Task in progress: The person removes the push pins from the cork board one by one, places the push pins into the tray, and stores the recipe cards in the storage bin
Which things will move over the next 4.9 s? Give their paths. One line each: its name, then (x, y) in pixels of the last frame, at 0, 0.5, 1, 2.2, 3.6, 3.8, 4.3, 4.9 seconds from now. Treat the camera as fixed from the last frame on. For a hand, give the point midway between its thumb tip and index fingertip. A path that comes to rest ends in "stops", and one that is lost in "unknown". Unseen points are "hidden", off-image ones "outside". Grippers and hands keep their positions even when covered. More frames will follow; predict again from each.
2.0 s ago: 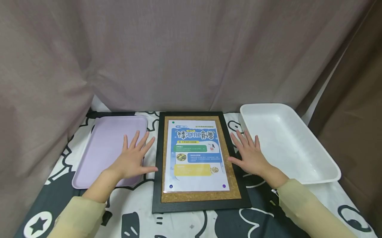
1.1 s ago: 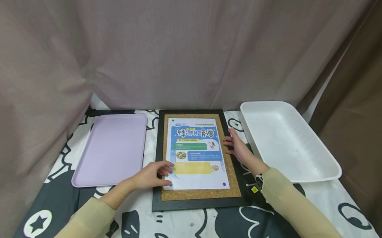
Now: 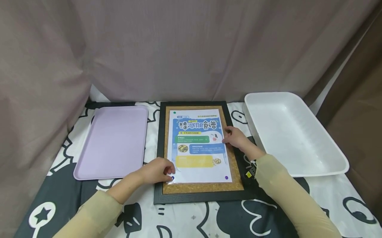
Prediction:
blue push pin: (173, 178) hidden hidden (142, 133) (130, 133) stops
left hand: (180, 176) (180, 177) (180, 177) (148, 134) (135, 132) (136, 133) (138, 127) (193, 139)

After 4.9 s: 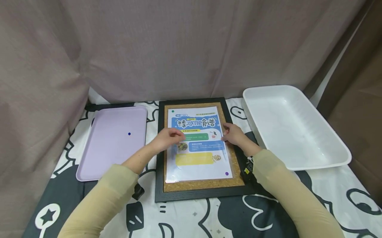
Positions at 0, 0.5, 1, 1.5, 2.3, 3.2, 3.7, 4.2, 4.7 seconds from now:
purple push pin: (227, 173) (227, 173) (227, 173) hidden hidden (218, 157) (201, 144) (185, 141) (168, 138)
left hand: (191, 137) (222, 159) (234, 170) (233, 173) (232, 173) (224, 154) (206, 144) (191, 139) (175, 138)

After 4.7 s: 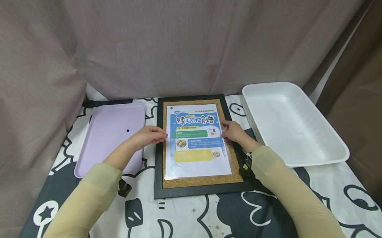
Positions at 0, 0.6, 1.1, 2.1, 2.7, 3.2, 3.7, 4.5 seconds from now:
purple push pin: (167, 136) (151, 135) (138, 136) (129, 139) stops
left hand: (173, 135) (158, 135) (145, 135) (134, 139) (135, 139) (138, 122) (156, 101) (178, 104)

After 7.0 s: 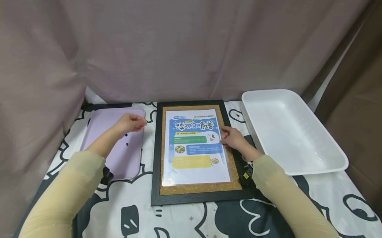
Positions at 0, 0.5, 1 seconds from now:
green push pin: (146, 122) (136, 127) (132, 130)
left hand: (152, 122) (143, 128) (139, 130)

